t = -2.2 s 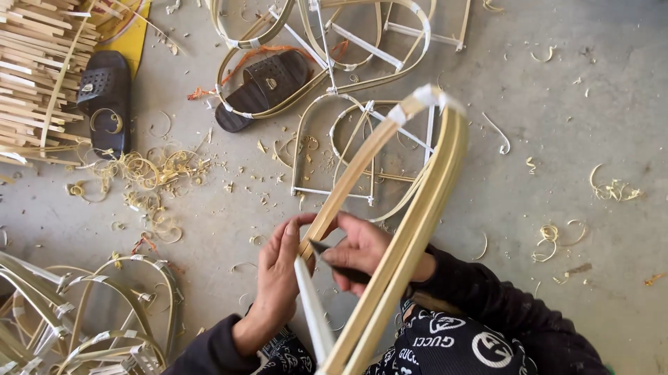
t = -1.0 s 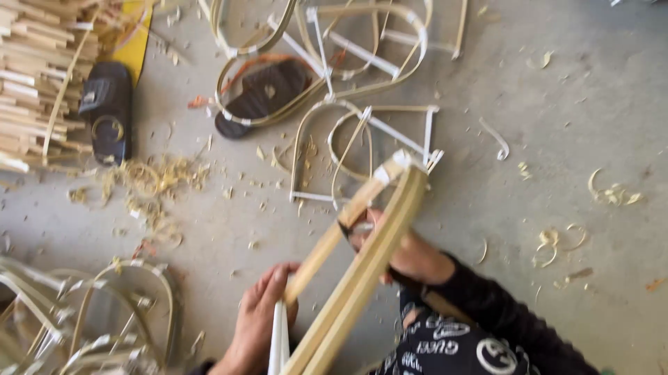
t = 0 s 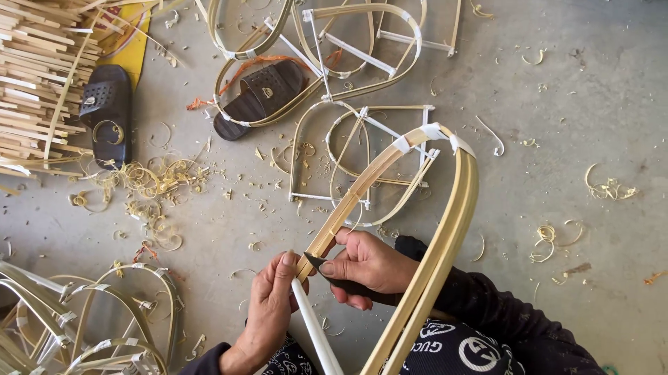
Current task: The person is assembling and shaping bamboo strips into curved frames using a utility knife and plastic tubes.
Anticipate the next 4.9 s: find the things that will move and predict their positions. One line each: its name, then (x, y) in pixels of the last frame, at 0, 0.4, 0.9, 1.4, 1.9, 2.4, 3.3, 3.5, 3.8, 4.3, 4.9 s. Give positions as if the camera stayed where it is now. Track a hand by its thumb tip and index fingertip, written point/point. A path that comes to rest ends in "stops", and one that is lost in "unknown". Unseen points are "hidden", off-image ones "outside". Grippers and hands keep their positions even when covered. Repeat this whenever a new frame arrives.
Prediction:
wooden-handled knife: (371, 293) (405, 270) (380, 291) (360, 293) (385, 290) (393, 293) (390, 297) (385, 292) (391, 286) (387, 299) (393, 297)
U-shaped bamboo frame: (391, 250) (332, 257) (347, 219) (365, 255) (343, 246) (328, 283) (321, 289) (313, 294) (297, 282) (316, 294) (286, 289)
left hand: (288, 256)/(309, 273) (288, 269)/(304, 290) (294, 229)/(316, 222) (290, 261)/(310, 254) (280, 255)/(299, 248) (261, 297)/(280, 295) (291, 304)/(310, 289) (286, 314)/(300, 298) (278, 310)/(293, 292) (308, 284)/(328, 273) (304, 292)/(308, 280)
right hand: (325, 267)/(315, 258) (363, 222)/(352, 230) (319, 259)/(294, 223) (328, 274)/(305, 254) (319, 266)/(307, 244) (342, 256)/(331, 244) (338, 266)/(335, 281) (340, 259)/(328, 260) (331, 253)/(317, 236) (329, 271)/(323, 278) (335, 275)/(326, 252)

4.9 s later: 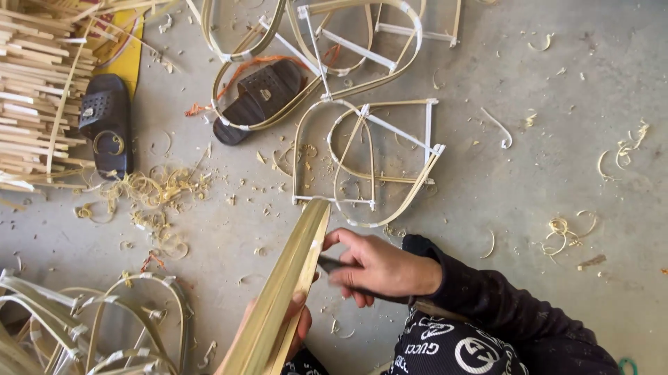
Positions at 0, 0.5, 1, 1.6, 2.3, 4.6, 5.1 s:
wooden-handled knife: (391, 298) (405, 298) (397, 295) (397, 293) (394, 305) (452, 245) (452, 245)
U-shaped bamboo frame: (284, 292) (220, 294) (257, 317) (270, 315) (267, 317) (648, 55) (507, 91)
left hand: (302, 295)/(306, 281) (277, 287)/(287, 292) (292, 296)/(300, 283) (297, 301)/(290, 282) (257, 313)/(263, 306) unknown
right hand: (332, 277)/(322, 253) (327, 279)/(303, 256) (325, 269)/(303, 264) (322, 265)/(305, 268) (314, 289)/(292, 293) (629, 128)/(641, 118) (534, 152)/(530, 141)

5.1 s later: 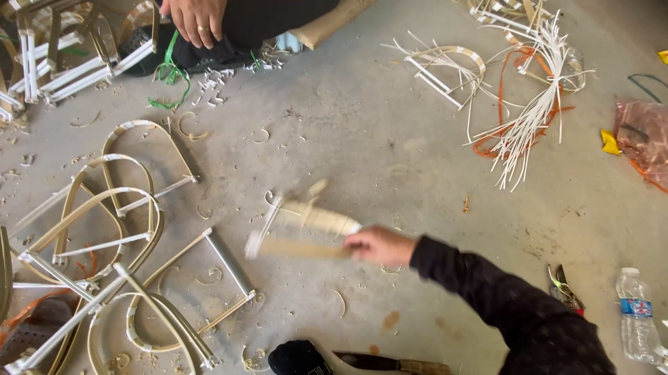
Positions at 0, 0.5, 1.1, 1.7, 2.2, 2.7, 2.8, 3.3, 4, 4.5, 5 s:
U-shaped bamboo frame: (303, 229) (274, 116) (407, 220) (267, 231) outside outside outside outside (276, 210) (281, 214) (281, 214)
U-shaped bamboo frame: (141, 333) (149, 320) (85, 248) outside hidden hidden hidden hidden hidden outside outside
U-shaped bamboo frame: (136, 344) (136, 344) (136, 344) (136, 344) (136, 344) (136, 344) (136, 344) (136, 344) (136, 344) (136, 344) outside
right hand: (357, 251)/(349, 245) (298, 149)/(301, 147) (422, 267)/(421, 266) (306, 279)/(303, 278) outside outside outside outside (303, 242)/(301, 235) outside outside

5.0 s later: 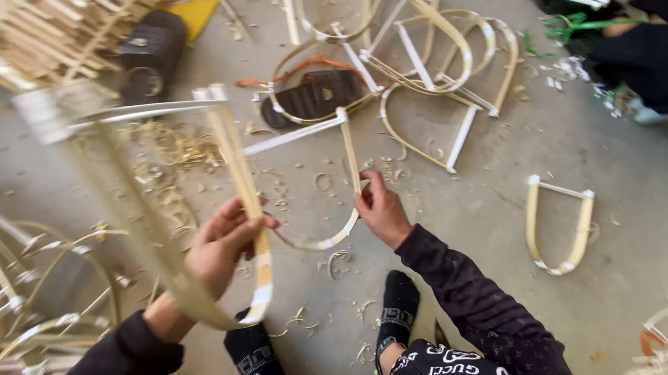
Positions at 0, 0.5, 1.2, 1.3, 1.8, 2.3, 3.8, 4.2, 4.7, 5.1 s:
wooden-handled knife: (456, 357) (456, 357) (456, 357) (456, 357) (456, 357) (456, 357) (438, 339) (454, 339) (437, 331) (433, 328)
U-shaped bamboo frame: (162, 203) (245, 208) (424, 209) (420, 191) (413, 223) (396, 225) (320, 155) (358, 210) (384, 248) (371, 257)
U-shaped bamboo frame: (305, 182) (565, 191) (592, 215) stops
left hand: (260, 221)/(269, 206) (316, 221)/(322, 210) (343, 211)/(351, 182) (344, 223)/(346, 185) (376, 283)/(385, 241) (367, 298)/(369, 243) (292, 205)/(308, 208) (335, 225)/(346, 222) (357, 222)/(368, 223) (345, 228)/(355, 226)
right hand: (355, 195)/(361, 177) (559, 240)/(578, 237) (420, 253)/(405, 230) (427, 252)/(413, 225) (428, 246)/(413, 237) (435, 232)/(425, 234) (430, 346)/(442, 342) (422, 287)/(415, 277) (374, 272)/(364, 246) (378, 253)/(371, 237)

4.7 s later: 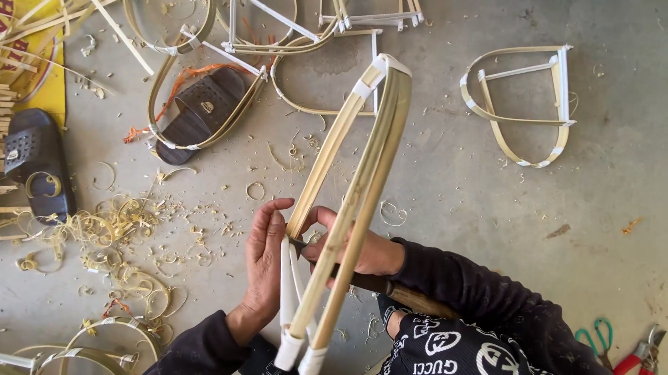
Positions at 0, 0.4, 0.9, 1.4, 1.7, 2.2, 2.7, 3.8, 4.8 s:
wooden-handled knife: (384, 285) (388, 279) (426, 190) (446, 143) (457, 194) (472, 204) (379, 263) (388, 255) (377, 283)
U-shaped bamboo frame: (339, 214) (333, 228) (404, 176) (551, 227) stops
U-shaped bamboo frame: (517, 85) (517, 85) (517, 85) (505, 74) (458, 80) (347, 166) (366, 235) (328, 241) (325, 225)
left hand: (275, 215)/(291, 208) (274, 224)/(286, 215) (339, 196)/(350, 184) (325, 191)/(322, 175) (312, 178)/(316, 167) (295, 195)/(304, 178) (307, 240)/(326, 221) (296, 279)/(312, 268) (295, 268)/(311, 254)
right hand: (310, 256)/(298, 232) (313, 232)/(306, 218) (362, 234)/(354, 228) (435, 114)/(454, 98) (421, 141)/(425, 133) (476, 159)/(478, 126) (336, 218)/(320, 209) (335, 216)/(323, 214) (308, 259)/(296, 247)

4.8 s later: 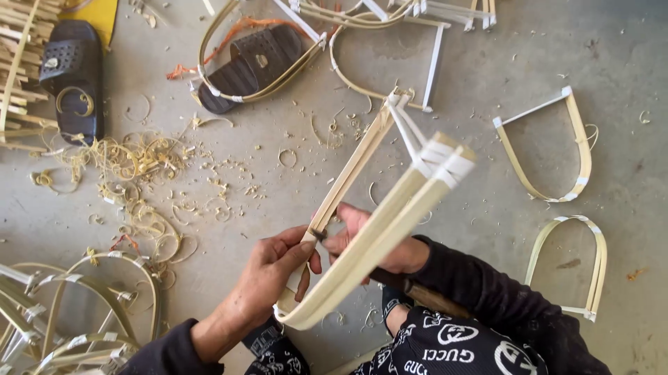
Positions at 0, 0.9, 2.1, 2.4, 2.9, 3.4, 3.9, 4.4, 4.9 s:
wooden-handled knife: (402, 283) (404, 283) (419, 288) (408, 292) (402, 256) (374, 266) (405, 286) (408, 290) (414, 290)
U-shaped bamboo frame: (371, 214) (369, 222) (391, 235) (390, 250) (378, 283) (385, 276) (353, 291) (361, 298) (364, 306)
left hand: (310, 245)/(327, 235) (311, 251)/(328, 244) (331, 257)/(342, 242) (337, 265)/(348, 267) (310, 298)/(318, 293) (307, 295)/(319, 279) (320, 284)/(334, 265) (304, 299)/(317, 279) (301, 296)/(314, 272)
right hand: (327, 240)/(314, 224) (335, 241)/(329, 230) (353, 245)/(337, 221) (354, 254)/(347, 235) (385, 231)/(372, 224) (367, 253)/(351, 236) (367, 248)/(352, 231) (368, 250)/(351, 237) (371, 244)/(352, 234)

